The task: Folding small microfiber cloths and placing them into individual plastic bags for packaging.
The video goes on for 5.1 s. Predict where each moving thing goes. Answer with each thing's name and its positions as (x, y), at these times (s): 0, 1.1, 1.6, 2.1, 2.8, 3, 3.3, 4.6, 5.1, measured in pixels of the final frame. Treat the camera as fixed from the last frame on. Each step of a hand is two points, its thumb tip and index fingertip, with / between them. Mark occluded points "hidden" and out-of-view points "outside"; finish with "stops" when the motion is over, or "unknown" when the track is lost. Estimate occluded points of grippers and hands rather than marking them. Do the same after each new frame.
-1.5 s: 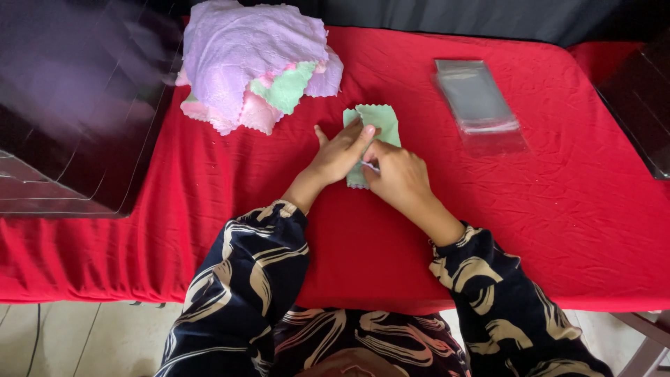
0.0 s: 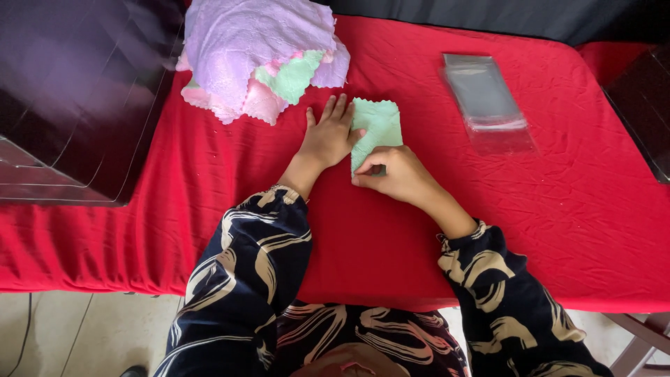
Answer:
left hand: (362, 129)/(352, 106) (361, 124)/(366, 117) (345, 127)/(360, 118) (355, 132)/(354, 115) (362, 151)/(364, 122) (360, 155)/(360, 123) (353, 170)/(359, 127) (355, 199)/(373, 152) (359, 167)/(363, 169)
right hand: (353, 181)/(357, 172) (360, 182)/(364, 169) (363, 181)/(367, 177) (361, 184)/(364, 179) (370, 137)/(382, 109) (377, 172)/(392, 118) (385, 188)/(399, 117) (400, 126)/(404, 104) (394, 213)/(369, 160)

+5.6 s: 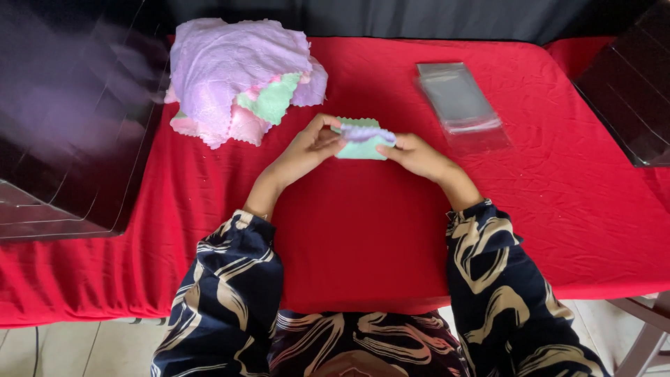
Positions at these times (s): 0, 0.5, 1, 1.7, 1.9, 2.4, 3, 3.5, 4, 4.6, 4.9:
green and lilac microfiber cloth: (362, 140) (359, 139) (352, 143) (349, 144) (345, 144) (348, 143) (358, 142) (354, 150) stops
left hand: (342, 144)/(343, 123) (344, 146)/(351, 128) (339, 150)/(341, 132) (339, 146)/(338, 127) (336, 147)/(333, 130) (330, 145)/(312, 129) (332, 146)/(346, 140) (332, 141)/(332, 128) (336, 129)/(324, 130) (343, 142)/(335, 127) (343, 149)/(335, 131)
right hand: (374, 150)/(369, 150) (373, 138)/(373, 126) (365, 144)/(357, 122) (364, 142)/(355, 120) (360, 145)/(351, 126) (359, 140)/(373, 134) (375, 146)/(372, 137) (376, 144)/(374, 133) (377, 131)/(374, 121) (370, 142)/(366, 130) (371, 148)/(367, 132)

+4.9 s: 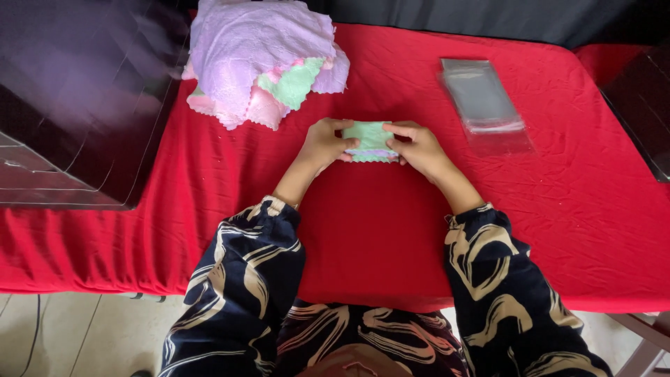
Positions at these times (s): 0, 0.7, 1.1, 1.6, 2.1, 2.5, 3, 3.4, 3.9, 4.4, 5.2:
clear plastic bag: hidden hidden hidden hidden hidden hidden hidden hidden (480, 108) (405, 89) (315, 141)
left hand: (360, 141)/(353, 122) (362, 148)/(362, 123) (358, 133)/(337, 112) (362, 145)/(357, 122) (350, 134)/(348, 123) (340, 145)/(351, 142) (366, 148)/(361, 125) (364, 148)/(357, 125) (365, 147)/(357, 125) (358, 113)/(350, 83) (337, 135)/(331, 131)
right hand: (388, 143)/(385, 126) (362, 149)/(364, 124) (384, 136)/(399, 121) (372, 142)/(376, 124) (384, 131)/(392, 124) (396, 146)/(389, 146) (367, 149)/(367, 129) (451, 114)/(460, 102) (480, 121)/(478, 117) (395, 121)/(395, 121) (376, 138)/(390, 133)

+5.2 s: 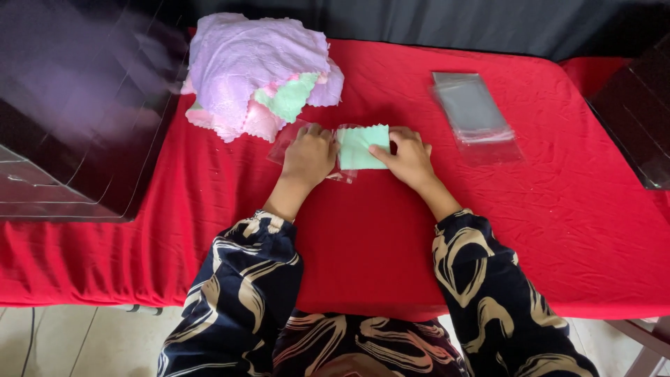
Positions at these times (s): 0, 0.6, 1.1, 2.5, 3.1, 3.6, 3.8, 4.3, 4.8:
green and lilac microfiber cloth: (363, 147) (421, 109) (363, 172) (366, 189) (412, 119) (405, 123) (425, 118) (366, 184) (358, 182)
clear plastic bag: (312, 152) (349, 152) (347, 129) (346, 139) (333, 146) (352, 117) (345, 140) (347, 138) (349, 128)
left hand: (334, 146)/(328, 142) (344, 150)/(341, 145) (342, 156)/(345, 146) (339, 149)/(341, 149) (324, 131)/(318, 122) (370, 128)/(372, 112) (351, 141)/(354, 137) (346, 159)/(347, 151) (344, 147)/(346, 144)
right hand: (371, 148)/(385, 143) (425, 113)/(434, 108) (377, 187)/(385, 176) (384, 195)/(390, 185) (414, 121)/(421, 112) (410, 123)/(409, 117) (430, 118)/(433, 115) (381, 194)/(391, 185) (381, 191)/(356, 177)

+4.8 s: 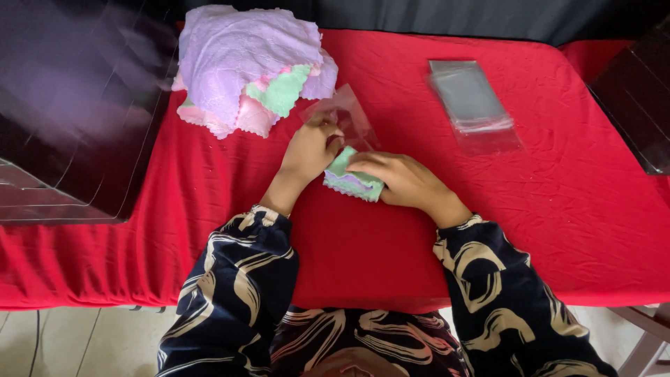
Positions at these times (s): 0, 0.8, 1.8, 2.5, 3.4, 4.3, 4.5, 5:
green and lilac microfiber cloth: (353, 176) (360, 169) (361, 150) (360, 152) (365, 146) (367, 129) (366, 129) (363, 118)
clear plastic bag: (343, 120) (340, 121) (341, 117) (347, 119) (373, 118) (364, 123) stops
left hand: (339, 141)/(340, 137) (343, 144)/(343, 140) (341, 143)/(341, 136) (338, 153)/(332, 129) (320, 146)/(333, 149) (333, 151)/(337, 159) (342, 154)/(341, 155) (344, 158)/(338, 160)
right hand: (377, 185)/(351, 171) (382, 178)/(359, 168) (384, 161)/(367, 144) (364, 187)/(357, 157) (366, 168)/(366, 150) (372, 150)/(377, 142) (371, 154)/(380, 147) (378, 141)/(381, 128)

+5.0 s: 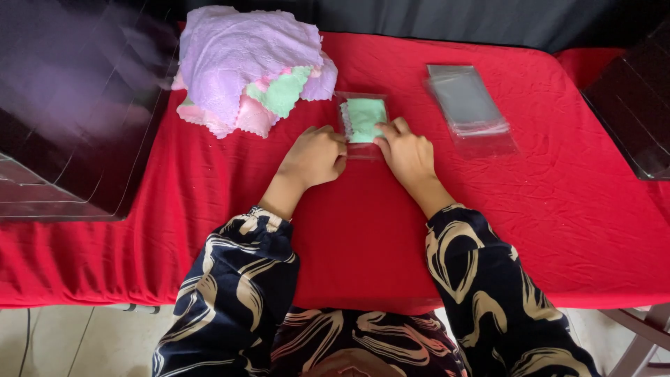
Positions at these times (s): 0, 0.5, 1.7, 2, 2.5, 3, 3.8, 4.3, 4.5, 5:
green and lilac microfiber cloth: (363, 119) (363, 123) (361, 130) (363, 130) (373, 159) (364, 173) (356, 158) (362, 139) (369, 133) (366, 141)
clear plastic bag: (361, 124) (362, 133) (360, 142) (361, 140) (371, 142) (363, 164) (353, 152) (361, 132) (370, 114) (372, 120)
left hand: (344, 159)/(338, 161) (348, 157)/(351, 133) (325, 151)/(335, 135) (340, 154)/(340, 152) (332, 111)/(335, 113) (364, 154)/(354, 137) (325, 142)/(311, 135) (355, 107)/(352, 106) (339, 104)/(327, 95) (338, 110)/(336, 114)
right hand: (378, 143)/(380, 130) (372, 146)/(377, 140) (397, 150)/(388, 143) (387, 159)/(384, 154) (396, 122)/(404, 106) (368, 155)/(370, 133) (345, 177)/(359, 151) (372, 154)/(374, 137) (389, 136)/(394, 122) (397, 125)/(391, 128)

